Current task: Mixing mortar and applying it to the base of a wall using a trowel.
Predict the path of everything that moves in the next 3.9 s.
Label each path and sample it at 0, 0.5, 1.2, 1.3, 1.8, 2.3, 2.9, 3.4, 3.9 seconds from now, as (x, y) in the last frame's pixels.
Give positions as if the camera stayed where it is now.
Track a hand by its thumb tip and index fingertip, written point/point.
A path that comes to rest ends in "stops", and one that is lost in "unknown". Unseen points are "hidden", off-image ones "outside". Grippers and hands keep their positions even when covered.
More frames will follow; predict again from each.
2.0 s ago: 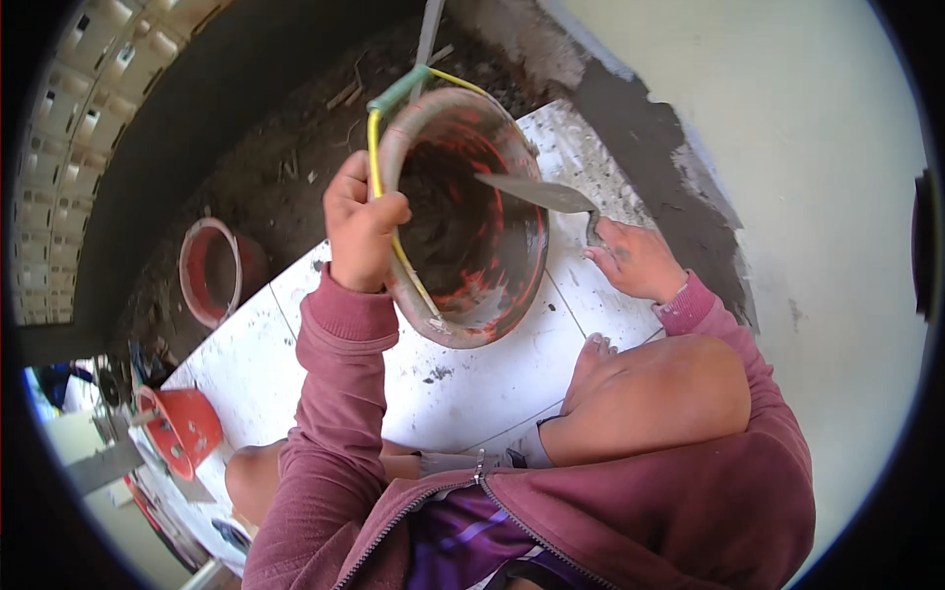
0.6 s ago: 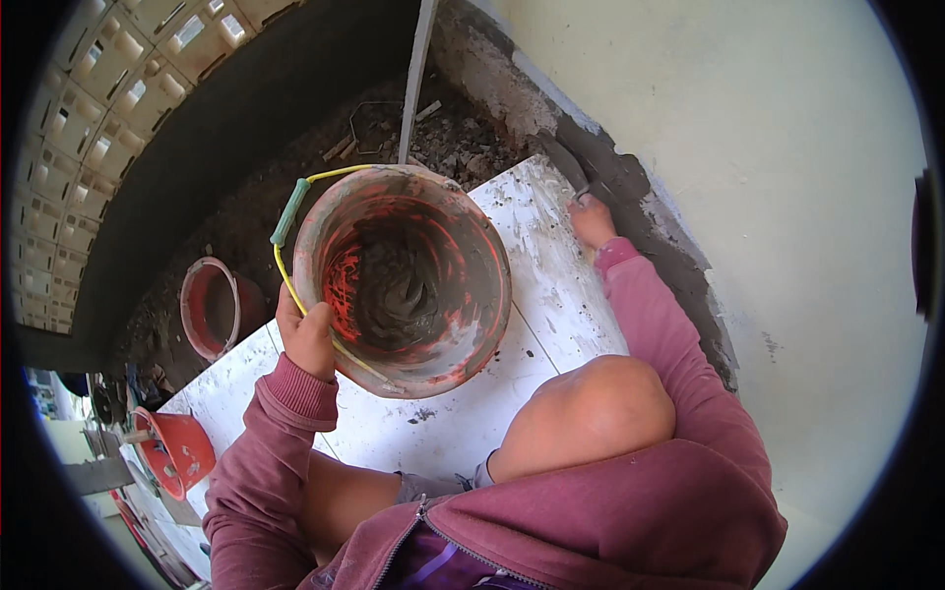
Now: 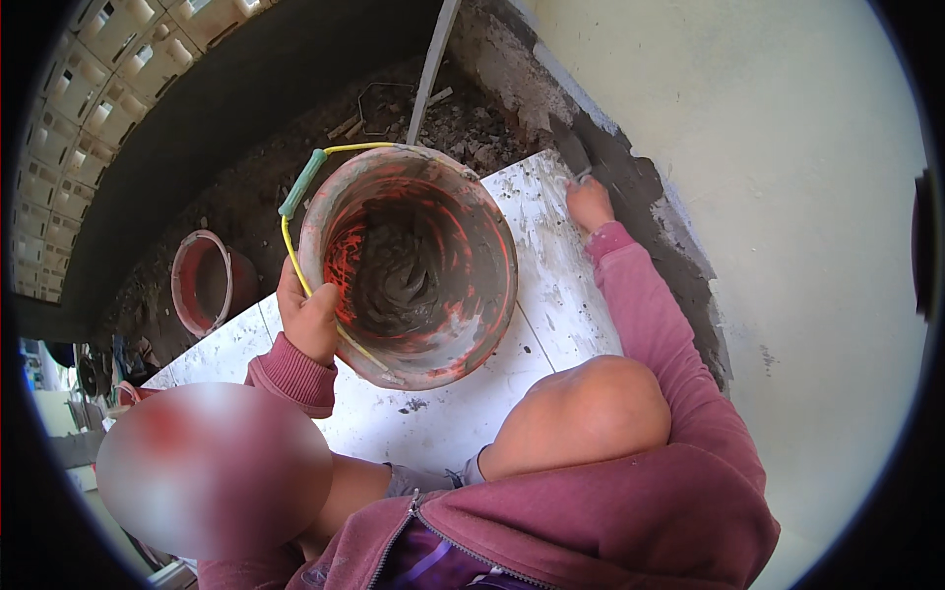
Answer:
mortar bucket with yellow handle: (408, 265) (410, 267) (415, 269) (411, 270) (417, 266) (410, 266) (440, 275) (447, 265) (434, 258)
pointed metal trowel: (573, 153) (592, 162) (587, 171) (580, 188) (598, 155) (583, 169) (471, 242) (505, 233) (671, 287)
right hand: (570, 184)/(581, 190) (581, 202)/(591, 204) (577, 207)/(584, 216) (576, 218)/(587, 221) (591, 187)/(599, 194) (587, 211)/(591, 214) (494, 288)/(505, 278) (536, 282)/(549, 271) (665, 329)/(671, 329)

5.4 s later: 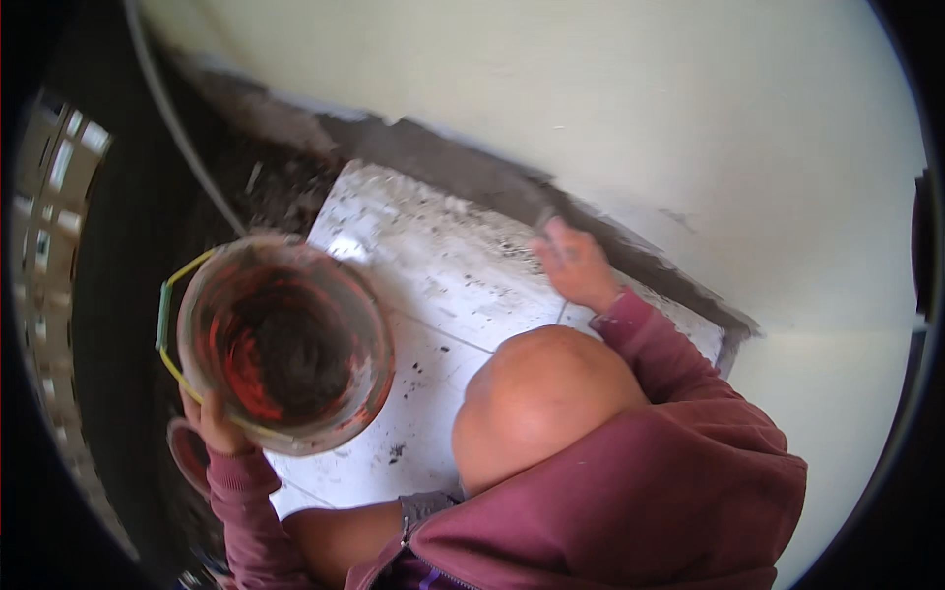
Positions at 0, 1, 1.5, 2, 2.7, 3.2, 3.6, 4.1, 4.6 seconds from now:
mortar bucket with yellow handle: (286, 344) (266, 340) (273, 353) (282, 351) stops
pointed metal trowel: (524, 199) (458, 246) (461, 259) (512, 234) (494, 217) (493, 224) (448, 188) (538, 206) (439, 190)
left hand: (214, 382)/(198, 345) (206, 420)/(195, 390) (206, 398)/(196, 359) (206, 393)/(192, 351) (208, 397)/(193, 356) (207, 393)/(192, 355) (212, 398)/(194, 358) (211, 395)/(193, 357) (218, 392)/(199, 352)
right hand: (528, 246)/(542, 246) (477, 286)/(488, 285) (495, 291)/(505, 289) (534, 273)/(546, 265) (517, 256)/(530, 247) (514, 264)/(527, 256) (476, 233)/(489, 226) (563, 253)/(576, 249) (459, 229)/(474, 219)

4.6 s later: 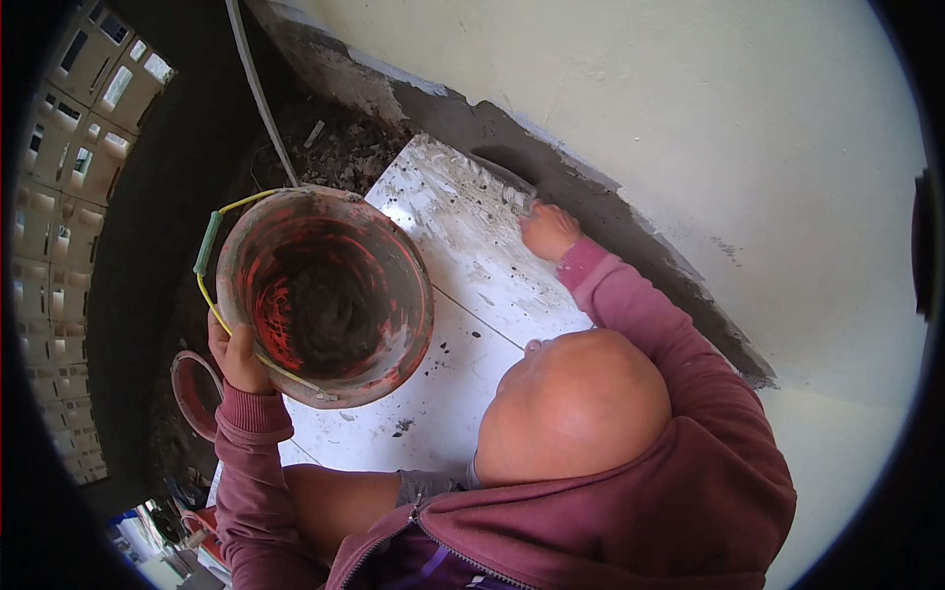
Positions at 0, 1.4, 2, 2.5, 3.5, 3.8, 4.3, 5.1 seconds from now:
mortar bucket with yellow handle: (323, 296) (349, 309) (328, 292) stops
pointed metal trowel: (509, 177) (393, 252) (589, 255) (598, 252) (602, 227) (600, 252) (593, 247) (623, 235)
left hand: (245, 324)/(236, 280) (319, 354)/(287, 296) (242, 311)/(236, 270) (237, 309)/(232, 269) (231, 314)/(226, 277) (233, 305)/(228, 269) stops
right hand: (522, 218)/(537, 212) (442, 290)/(441, 264) (595, 300)/(607, 293) (610, 297)/(622, 293) (616, 278)/(626, 270) (607, 294)/(617, 290) (599, 289)/(611, 282) (638, 282)/(642, 285)

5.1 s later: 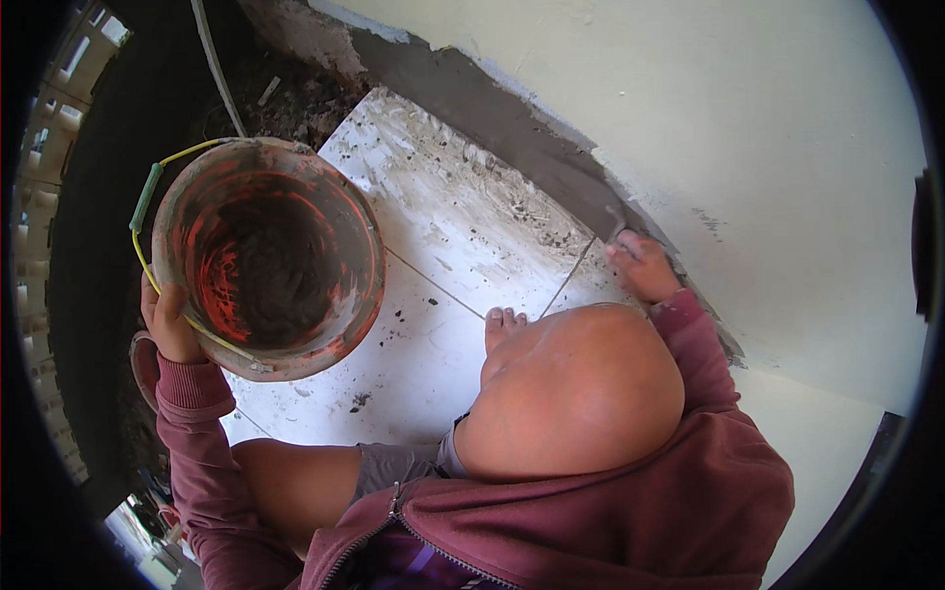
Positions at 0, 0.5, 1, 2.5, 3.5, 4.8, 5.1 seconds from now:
mortar bucket with yellow handle: (269, 260) (269, 260) (270, 260) (271, 258) (271, 257) (273, 266) (260, 277)
pointed metal trowel: (594, 202) (571, 198) (509, 179) (471, 136) (483, 159) (401, 222) (327, 262)
left hand: (171, 281)/(166, 242) (172, 283)/(168, 242) (176, 281)/(170, 239) (177, 286)/(171, 240) (180, 285)/(173, 239) (211, 294)/(197, 243) (227, 294)/(210, 245)
right hand: (608, 253)/(611, 256) (585, 243)/(595, 242) (519, 225)/(533, 218) (477, 186)/(492, 184) (489, 207)/(503, 202) (465, 270)/(469, 250) (356, 281)/(377, 271)

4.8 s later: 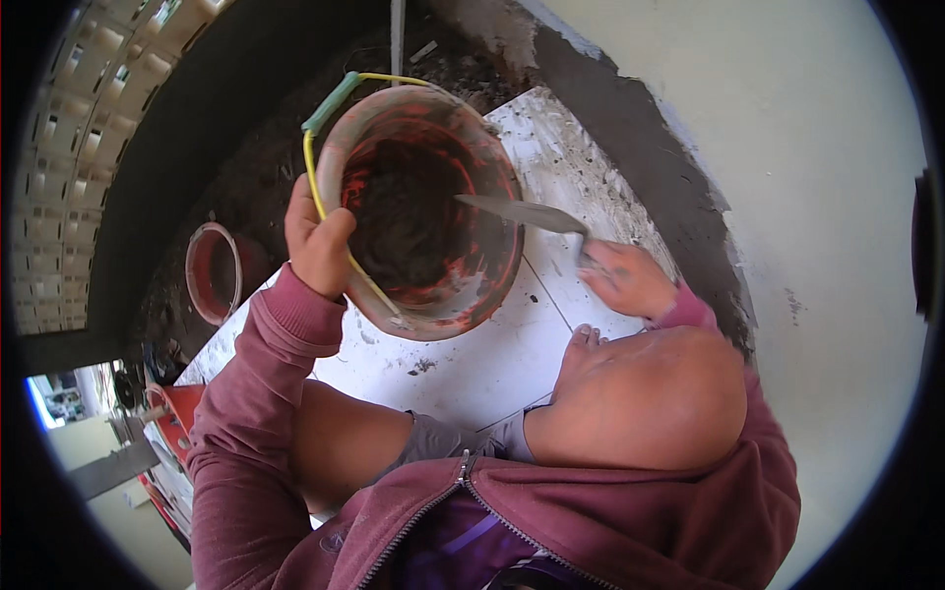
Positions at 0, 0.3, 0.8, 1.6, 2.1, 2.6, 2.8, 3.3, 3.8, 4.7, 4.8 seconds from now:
mortar bucket with yellow handle: (419, 212) (409, 217) (354, 208) (423, 189) (410, 198) (416, 205) (411, 203) (409, 200) (418, 205) (446, 261) (447, 270)
pointed metal trowel: (540, 217) (450, 228) (472, 150) (679, 284) (691, 271) (671, 262) (684, 254) (705, 278) (681, 231) (464, 280) (469, 265)
left hand: (344, 215)/(344, 163) (365, 221)/(363, 169) (327, 180)/(327, 164) (342, 139)/(351, 122) (312, 169)/(324, 128) (319, 171)/(333, 132) (314, 169)/(326, 130) (311, 166)/(323, 131) (322, 175)/(334, 133) (391, 283)/(390, 214) (399, 294)/(400, 215)
right hand: (584, 280)/(591, 263) (475, 255)/(494, 254) (507, 216)/(523, 196) (670, 332)/(685, 329) (684, 322)/(686, 323) (664, 297)/(675, 295) (680, 298)/(689, 294) (696, 320)/(704, 317) (678, 276)/(686, 277) (485, 315)/(501, 312) (491, 299)/(508, 296)

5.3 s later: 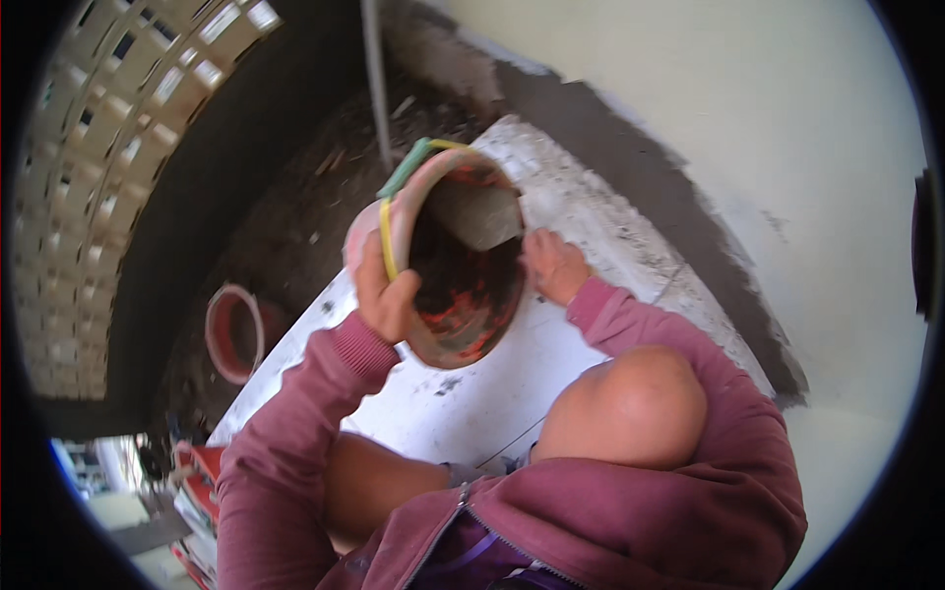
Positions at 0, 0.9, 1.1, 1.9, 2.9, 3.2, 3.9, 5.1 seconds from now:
mortar bucket with yellow handle: (443, 255) (432, 232) (429, 233) (424, 230) (429, 232) (428, 232) (424, 234) (420, 233)
pointed metal trowel: (484, 215) (678, 250) (686, 258) (698, 235) (660, 212) (705, 219) (633, 194) (693, 256)
left hand: (405, 282)/(396, 214) (350, 217)/(356, 175) (349, 217)/(355, 175) (341, 216)/(346, 173) (348, 215)/(352, 174) (343, 216)/(350, 176) (346, 222)/(350, 192) (334, 218)/(338, 191)
right hand: (524, 264)/(529, 241) (683, 297)/(691, 293) (685, 305)/(691, 301) (709, 277)/(709, 283) (669, 256)/(679, 254) (713, 265)/(711, 270) (641, 239)/(652, 236) (702, 298)/(708, 292)

